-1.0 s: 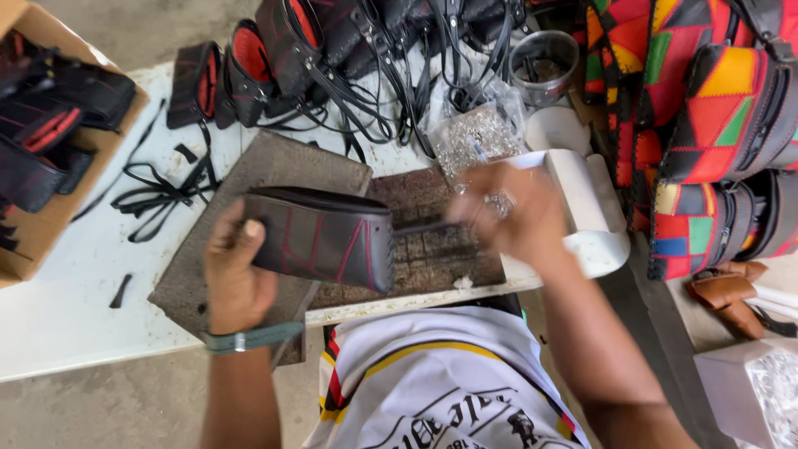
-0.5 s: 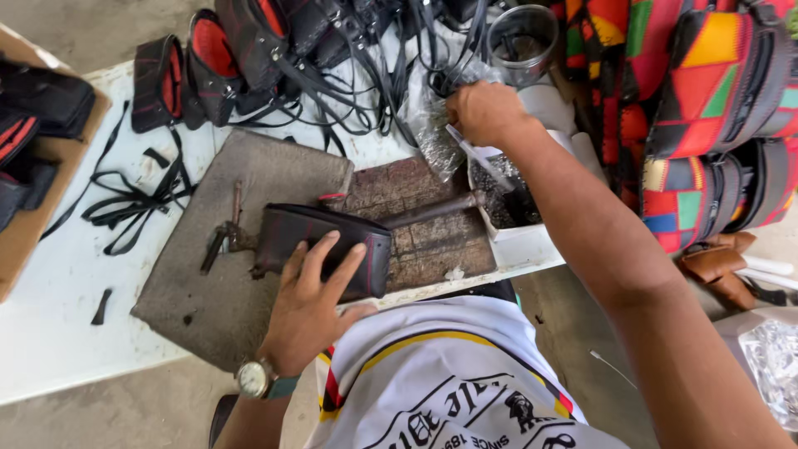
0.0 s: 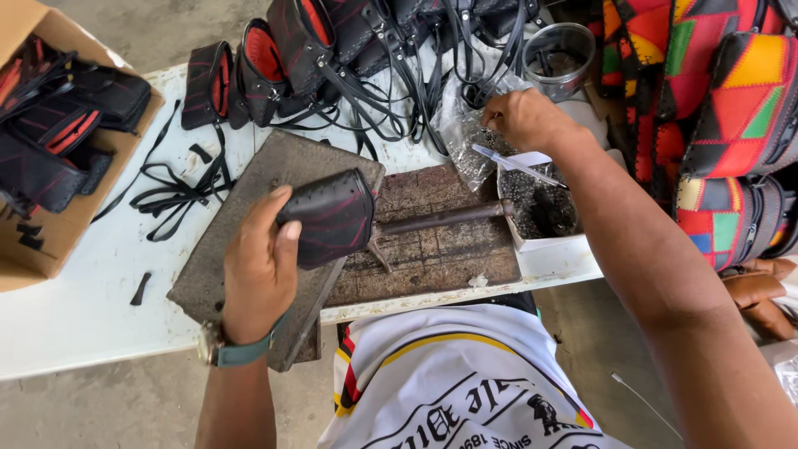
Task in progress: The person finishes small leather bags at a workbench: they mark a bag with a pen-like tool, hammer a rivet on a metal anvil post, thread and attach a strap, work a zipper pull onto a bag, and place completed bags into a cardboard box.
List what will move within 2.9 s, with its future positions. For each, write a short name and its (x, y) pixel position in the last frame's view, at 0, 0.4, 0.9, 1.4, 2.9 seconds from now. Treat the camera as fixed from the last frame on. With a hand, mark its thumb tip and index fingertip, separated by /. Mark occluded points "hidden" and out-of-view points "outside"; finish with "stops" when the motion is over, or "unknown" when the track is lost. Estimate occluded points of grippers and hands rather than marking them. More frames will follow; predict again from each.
black leather pouch with red stitching: (322, 221) (302, 228) (298, 232) (298, 238) (300, 246)
left hand: (295, 227)/(280, 194) (285, 223)/(253, 207) (282, 221)/(250, 208) (304, 227)/(262, 212) (299, 240)/(254, 229)
right hand: (495, 125)/(491, 123) (498, 127)/(494, 120) (495, 125)/(492, 117) (395, 207)/(398, 198) (488, 131)/(490, 130)

